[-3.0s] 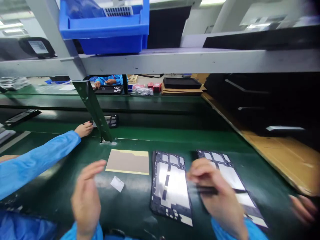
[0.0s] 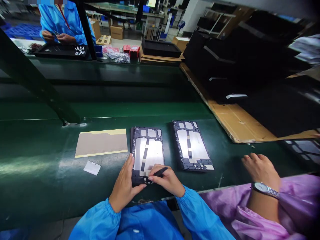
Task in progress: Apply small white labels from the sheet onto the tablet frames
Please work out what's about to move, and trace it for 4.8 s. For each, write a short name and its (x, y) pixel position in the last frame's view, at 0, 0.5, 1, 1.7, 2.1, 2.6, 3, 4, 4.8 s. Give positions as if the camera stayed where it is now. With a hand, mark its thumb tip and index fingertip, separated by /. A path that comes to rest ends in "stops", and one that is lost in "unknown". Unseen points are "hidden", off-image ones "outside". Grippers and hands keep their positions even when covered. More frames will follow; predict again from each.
black tweezers: (158, 173) (157, 176) (122, 131) (113, 132) (110, 132) (174, 169) (168, 175) (170, 175) (172, 164)
right hand: (169, 171)/(169, 173) (168, 175)/(168, 175) (136, 124)/(140, 125) (126, 125)/(131, 125) (126, 122)/(131, 123) (185, 168)/(184, 169) (179, 175)/(178, 175) (180, 177)/(179, 176) (183, 158)/(181, 158)

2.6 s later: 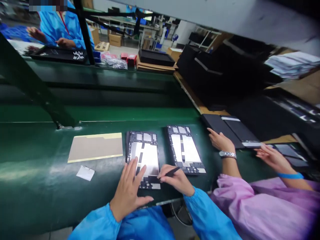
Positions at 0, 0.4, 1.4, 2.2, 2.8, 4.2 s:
black tweezers: (169, 173) (162, 180) (164, 180) (166, 169) (108, 161) (135, 165)
small white label sheet: (86, 173) (86, 173) (86, 173) (86, 173) (77, 186) (81, 182)
left hand: (167, 185)/(163, 160) (164, 180)/(161, 158) (164, 180)/(160, 158) (167, 182)/(160, 157) (111, 170)/(111, 157) (111, 168)/(110, 168)
right hand: (179, 172)/(179, 173) (174, 179)/(172, 179) (175, 181)/(173, 180) (177, 161)/(176, 162) (119, 156)/(124, 153) (141, 157)/(144, 156)

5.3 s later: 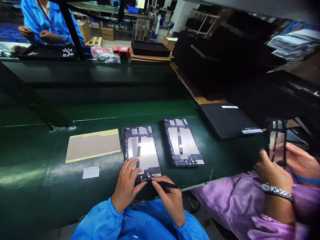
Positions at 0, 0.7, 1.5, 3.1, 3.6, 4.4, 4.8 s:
black tweezers: (166, 185) (166, 185) (165, 184) (140, 112) (153, 128) (177, 156) (147, 160)
small white label sheet: (91, 173) (91, 173) (91, 173) (91, 173) (91, 173) (91, 173) (90, 184)
black and silver tablet frame: (142, 152) (142, 152) (142, 152) (124, 105) (117, 87) (88, 105) (88, 105)
black and silver tablet frame: (182, 141) (182, 141) (182, 141) (182, 141) (182, 141) (161, 156) (141, 157)
left hand: (163, 174)/(162, 166) (163, 174)/(162, 167) (163, 177)/(166, 176) (131, 107)/(132, 104) (154, 94)/(152, 92) (164, 156)/(161, 144) (121, 175)/(125, 169)
right hand: (175, 176)/(173, 176) (174, 176)/(173, 176) (174, 177)/(172, 177) (157, 110)/(156, 113) (173, 113)/(173, 109) (192, 147)/(188, 144) unknown

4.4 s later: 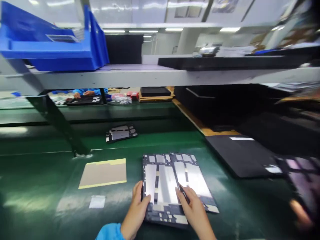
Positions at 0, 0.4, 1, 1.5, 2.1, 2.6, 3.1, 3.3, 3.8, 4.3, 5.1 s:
black tweezers: (183, 193) (151, 193) (103, 192) (104, 193) (169, 204) (173, 233) (172, 237) (172, 237) (170, 234) (172, 235) (169, 235)
small white label sheet: (98, 201) (97, 212) (102, 217) (101, 218) (97, 206) (99, 199) stops
black and silver tablet frame: (164, 188) (145, 184) stops
left hand: (168, 190)/(167, 175) (125, 205)/(129, 199) (122, 209)/(125, 197) (119, 209)/(123, 199) (127, 209)/(128, 200) (169, 215)/(166, 202) (168, 216)/(166, 202) (169, 216)/(166, 202) (167, 219)/(171, 218) (165, 219)/(171, 218) (168, 218)/(169, 219)

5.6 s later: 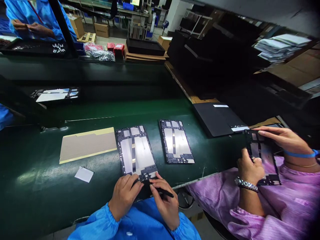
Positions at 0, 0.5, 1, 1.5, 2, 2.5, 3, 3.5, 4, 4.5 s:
black tweezers: (162, 191) (164, 192) (163, 191) (163, 190) (163, 190) (159, 172) (96, 135) (93, 134) (151, 169) (149, 171)
left hand: (161, 178)/(161, 178) (161, 178)/(161, 178) (161, 178)/(161, 178) (159, 179)/(163, 177) (158, 179)/(164, 177) (138, 168)/(140, 161) (122, 149)/(123, 141) (123, 149)/(123, 141) (156, 178)/(151, 160) unknown
right hand: (173, 181)/(173, 181) (175, 182)/(175, 182) (174, 182)/(173, 181) (174, 181)/(173, 181) (175, 181)/(174, 181) (163, 164)/(160, 161) (114, 125)/(120, 121) (113, 124)/(120, 121) (164, 166)/(165, 163) (165, 170)/(165, 167)

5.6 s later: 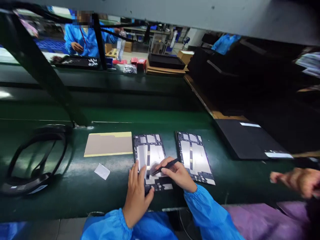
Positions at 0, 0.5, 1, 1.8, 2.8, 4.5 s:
black tweezers: (166, 167) (120, 131) (120, 132) (174, 174) (171, 178) hidden
black and silver tablet frame: (151, 161) (151, 161) (151, 161) (151, 161) (151, 161) (141, 101)
left hand: (167, 178)/(166, 160) (144, 147)/(142, 137) (145, 148)/(143, 138) (182, 184)/(181, 171) (180, 182)/(178, 171) (160, 91)/(156, 90)
right hand: (182, 162)/(183, 159) (135, 125)/(140, 122) (135, 126)/(139, 123) (191, 175)/(191, 172) (187, 180)/(187, 178) (161, 113)/(161, 116)

